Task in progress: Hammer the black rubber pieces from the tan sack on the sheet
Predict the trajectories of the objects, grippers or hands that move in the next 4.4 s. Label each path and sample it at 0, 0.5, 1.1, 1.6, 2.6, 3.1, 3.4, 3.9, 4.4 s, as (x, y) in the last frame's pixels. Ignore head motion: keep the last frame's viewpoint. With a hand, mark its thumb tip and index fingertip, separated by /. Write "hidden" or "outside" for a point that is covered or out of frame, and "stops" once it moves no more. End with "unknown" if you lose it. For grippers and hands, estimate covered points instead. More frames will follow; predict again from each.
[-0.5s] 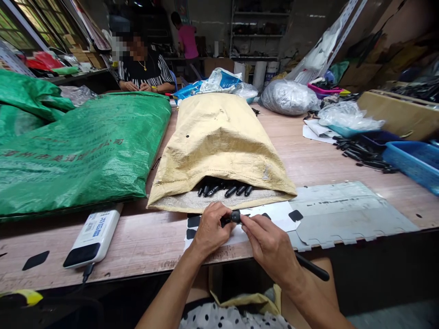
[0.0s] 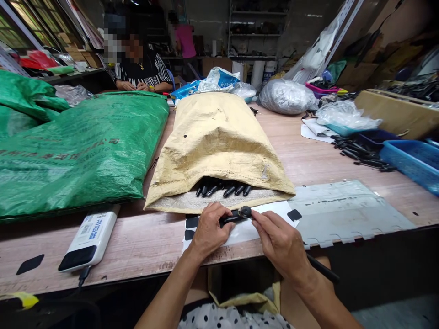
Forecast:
small mallet with black handle: (245, 213) (265, 197) (265, 198) (266, 197) (266, 197) (263, 200) (243, 214) (248, 208) (264, 200)
long black rubber piece: (231, 218) (236, 215) (248, 229) hidden hidden hidden hidden hidden hidden
left hand: (231, 223)/(232, 220) (233, 218)/(233, 218) (243, 232)/(246, 230) (238, 274)/(243, 268) (231, 220)/(231, 215) (234, 222)/(235, 216) (232, 222)/(237, 216) (232, 222)/(238, 216) (231, 223)/(233, 215)
right hand: (258, 223)/(250, 210) (278, 204)/(273, 197) (277, 205)/(272, 197) (277, 205)/(273, 197) (276, 205)/(273, 197) (273, 213)/(268, 198) (257, 227)/(246, 214) (260, 223)/(250, 208) (277, 208)/(271, 199)

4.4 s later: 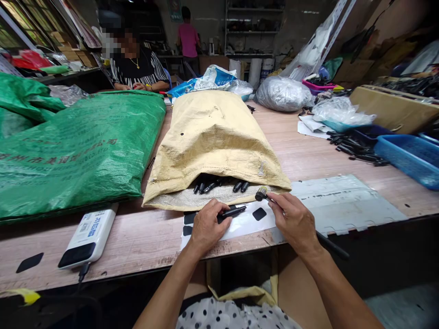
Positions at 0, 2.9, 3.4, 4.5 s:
open woven sack with yellow rim: (242, 285) (262, 290) (267, 280) (267, 280)
left hand: (228, 218)/(230, 211) outside/(315, 283) (303, 319)/(303, 317) (228, 221)/(228, 217)

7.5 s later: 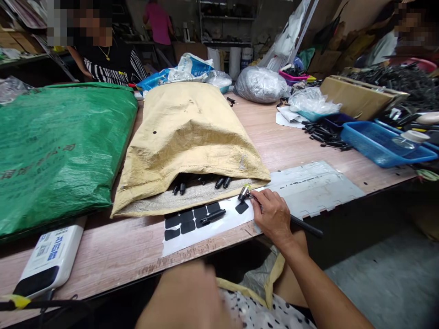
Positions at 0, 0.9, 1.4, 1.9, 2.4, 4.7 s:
small mallet with black handle: (244, 193) (244, 193) (244, 193) (245, 193) (225, 207) (242, 195)
long black rubber piece: (182, 187) (182, 187) (182, 187) (216, 210) (214, 215) hidden
left hand: (223, 258)/(225, 246) (236, 266)/(240, 254) (190, 186)/(184, 188) (212, 216)/(210, 212) (219, 219)/(217, 214) unknown
right hand: (254, 200)/(251, 192) (254, 200)/(251, 193) (254, 200)/(251, 193) (255, 200)/(252, 193) (238, 215)/(229, 203) (252, 198)/(248, 193)

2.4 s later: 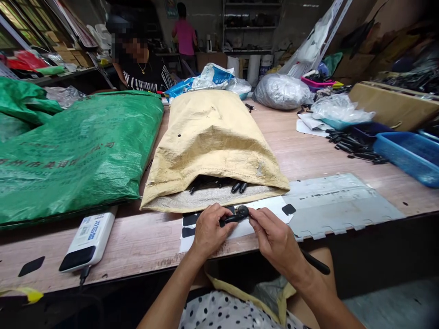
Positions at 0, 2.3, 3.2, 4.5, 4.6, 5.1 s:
small mallet with black handle: (242, 212) (258, 201) (259, 200) (236, 215) (241, 212) (259, 199)
long black rubber piece: (236, 187) (236, 187) (231, 202) (226, 216) (228, 216) (233, 215)
right hand: (256, 222)/(246, 208) (269, 206)/(265, 200) (269, 207)/(265, 200) (249, 225)/(239, 211) (252, 223)/(243, 209) (268, 208)/(262, 198)

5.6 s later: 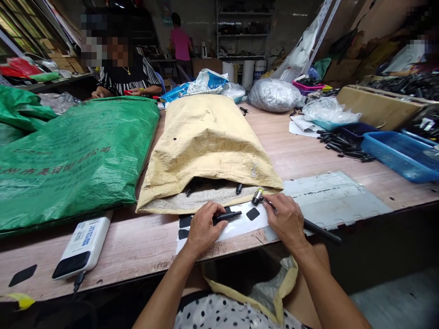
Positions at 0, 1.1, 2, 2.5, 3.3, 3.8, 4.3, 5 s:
small mallet with black handle: (257, 197) (258, 197) (257, 196) (258, 197) (232, 213) (241, 209) (258, 195) (257, 197)
long black rubber piece: (228, 216) (272, 289) hidden hidden hidden hidden hidden hidden
long black rubber piece: (239, 188) (239, 188) (239, 187) (232, 214) (224, 217) (230, 215) (235, 213) (236, 214)
left hand: (224, 221)/(225, 215) (261, 292)/(265, 282) (242, 189)/(237, 187) (230, 219)/(229, 214) (231, 219)/(232, 215) (230, 220)/(231, 214) (229, 210)/(229, 218) (232, 211)/(230, 216)
right hand: (267, 203)/(264, 197) (267, 203)/(264, 197) (267, 202)/(264, 197) (268, 202)/(267, 198) (245, 222)/(236, 210) (253, 218)/(244, 207) (269, 201)/(265, 194) (267, 204)/(266, 196)

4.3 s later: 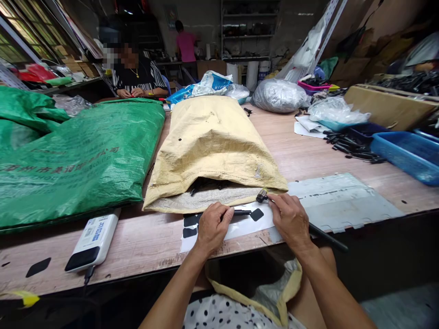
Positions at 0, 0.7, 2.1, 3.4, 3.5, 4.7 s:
small mallet with black handle: (262, 196) (260, 198) (261, 196) (261, 197) (261, 197) (237, 214)
long black rubber piece: (238, 213) (240, 214) (257, 276) hidden hidden hidden
left hand: (232, 210)/(232, 218) (235, 211)/(234, 216) (260, 287)/(254, 276) (231, 217)/(229, 215) (234, 219)/(231, 214) (234, 221)/(235, 217)
right hand: (273, 202)/(268, 195) (271, 204)/(270, 197) (272, 203)/(271, 200) (271, 203)/(270, 199) (272, 203)/(270, 199) (258, 228)/(246, 213)

